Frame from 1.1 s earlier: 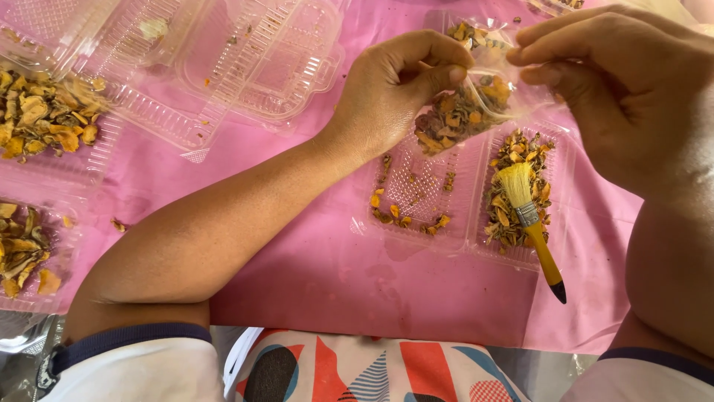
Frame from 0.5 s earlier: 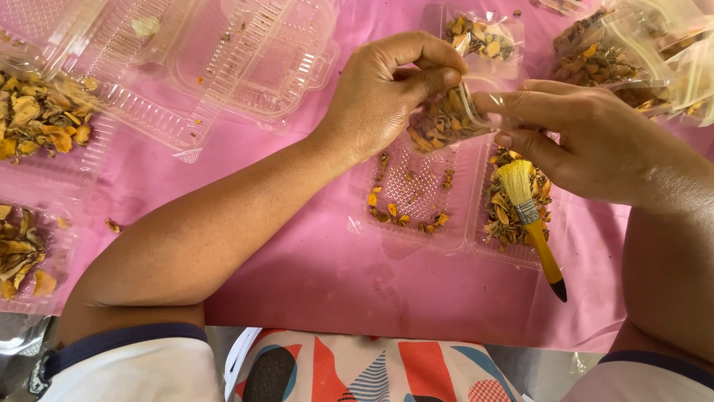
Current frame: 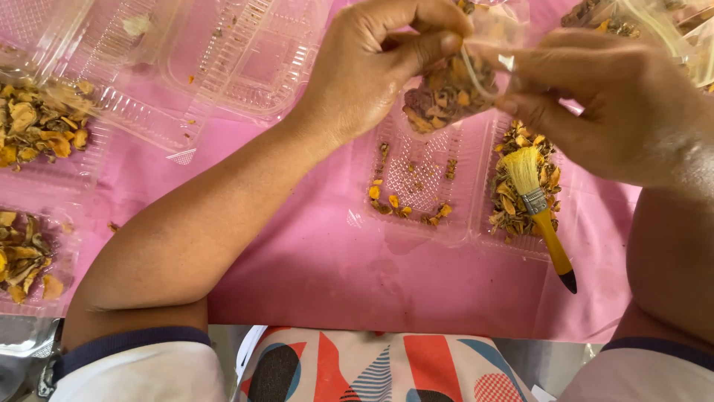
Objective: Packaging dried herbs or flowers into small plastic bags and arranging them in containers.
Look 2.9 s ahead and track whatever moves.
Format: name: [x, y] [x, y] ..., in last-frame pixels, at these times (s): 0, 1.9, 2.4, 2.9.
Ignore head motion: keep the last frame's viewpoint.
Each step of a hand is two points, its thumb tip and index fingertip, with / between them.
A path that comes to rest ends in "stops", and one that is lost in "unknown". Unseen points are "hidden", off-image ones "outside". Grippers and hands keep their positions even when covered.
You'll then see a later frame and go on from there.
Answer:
right hand: [503, 98]/[505, 95] [452, 192]/[460, 210] [452, 220]/[431, 228] [453, 199]/[450, 202]

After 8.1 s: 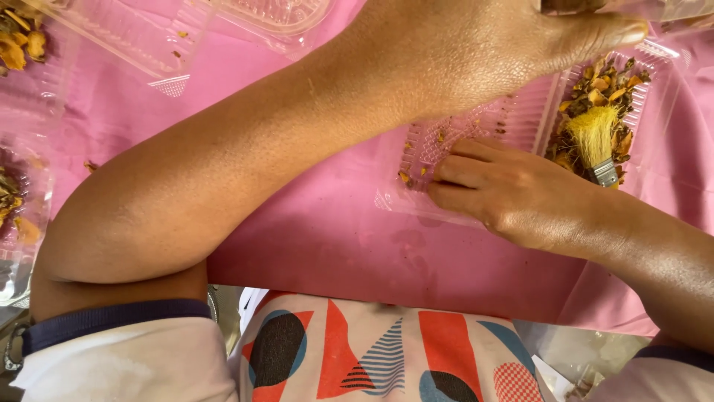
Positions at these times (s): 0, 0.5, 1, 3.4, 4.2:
small clear zip bag of dried herbs: [597, 7] [602, 7] hidden hidden outside
left hand: [589, 31]/[652, 13] [573, 18]/[578, 14] unknown
right hand: [461, 189]/[426, 193] [448, 161]/[433, 161] [443, 183]/[424, 180] [443, 194]/[423, 188] [665, 49]/[665, 31]

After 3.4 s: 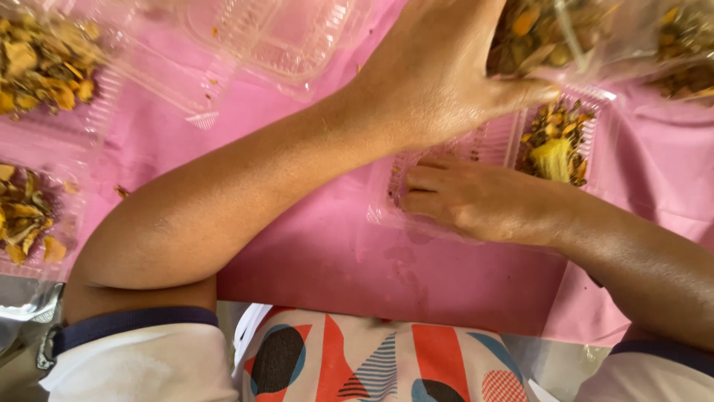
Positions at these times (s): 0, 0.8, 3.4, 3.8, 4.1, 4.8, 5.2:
small clear zip bag of dried herbs: hidden [556, 12] hidden [547, 20] [536, 34] [557, 36] [526, 100]
right hand: [421, 213]/[404, 208] [578, 95]/[575, 82] [472, 206]/[429, 210] [554, 92]/[562, 74] outside [630, 37]/[629, 7] [580, 110]/[576, 76]

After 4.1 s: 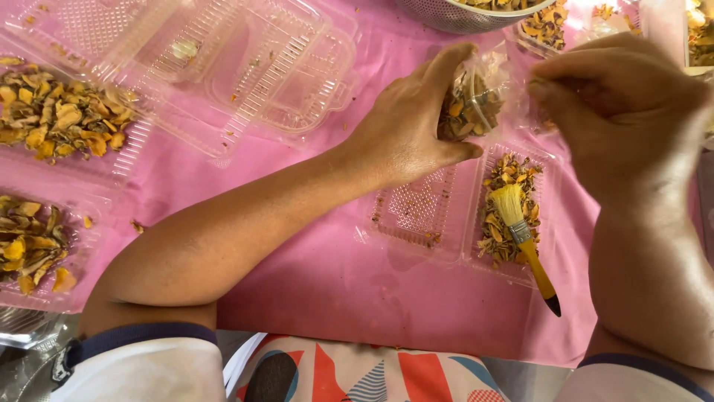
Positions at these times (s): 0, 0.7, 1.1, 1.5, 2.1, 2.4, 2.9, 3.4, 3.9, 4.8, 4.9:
small clear zip bag of dried herbs: [473, 103] [486, 104] [470, 148] [465, 167] [505, 149] [497, 152] [479, 138] [483, 148] [484, 162] stops
left hand: [482, 162]/[472, 49] [488, 132]/[488, 58] [476, 122]/[489, 106] [464, 138]/[485, 133] [491, 130]/[505, 110] [508, 127]/[523, 112] [494, 118]/[506, 103] [489, 125]/[492, 112] [498, 134]/[489, 135] [498, 142]/[501, 138] [502, 145]/[501, 144]
right hand: [531, 78]/[543, 65] [535, 105]/[531, 87] [510, 155]/[503, 131] [521, 174]/[463, 162] [543, 146]/[538, 131] [543, 153]/[512, 155] [527, 152]/[512, 138] [517, 142]/[535, 136] [509, 137]/[529, 151] [501, 141]/[507, 136] [498, 141]/[508, 140]

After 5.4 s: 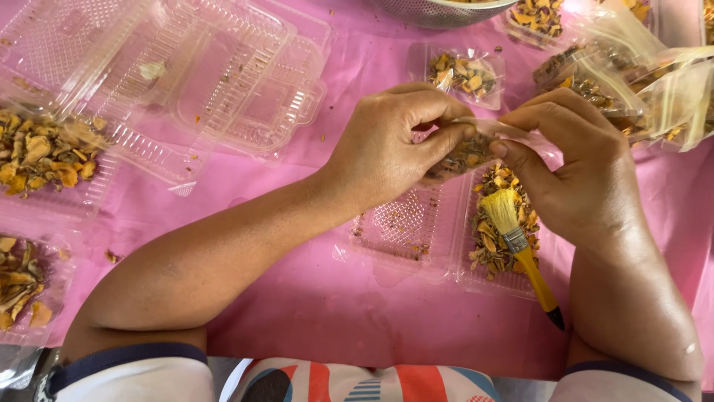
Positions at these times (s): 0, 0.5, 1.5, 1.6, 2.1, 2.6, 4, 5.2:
small clear zip bag of dried herbs: [462, 153] [459, 162] [461, 159] [463, 160] [460, 154] [456, 159] [471, 136] [518, 95]
left hand: [469, 132]/[473, 120] [468, 137]/[465, 134] [473, 129]/[472, 124] [473, 132]/[470, 127] [466, 122]/[469, 112] [467, 126]/[467, 120] [468, 112]/[472, 93] [456, 147]/[465, 97]
right hand: [495, 139]/[501, 130] [496, 136]/[495, 137] [494, 126]/[507, 135] [496, 127]/[504, 140] [500, 125]/[514, 125] [488, 129]/[495, 129] [503, 112]/[519, 103] [588, 75]/[600, 78]

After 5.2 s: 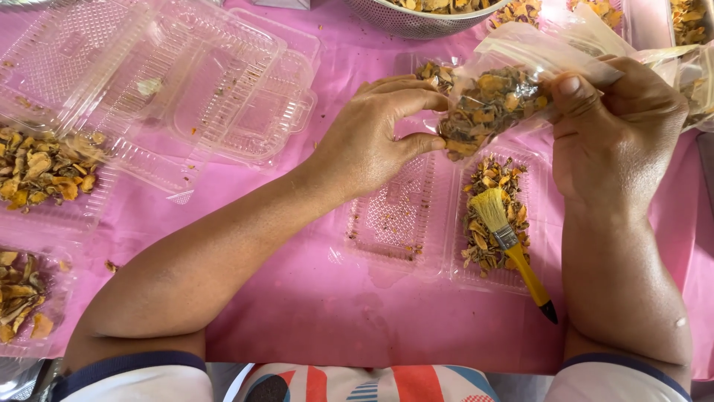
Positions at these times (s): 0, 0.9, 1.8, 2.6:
small clear zip bag of dried herbs: [499, 98] [520, 80] outside outside
left hand: [444, 149]/[449, 102] [438, 130]/[446, 99] [451, 153]/[454, 159] [409, 258]/[457, 251]
right hand: [562, 77]/[573, 80] [602, 55]/[595, 71] outside outside

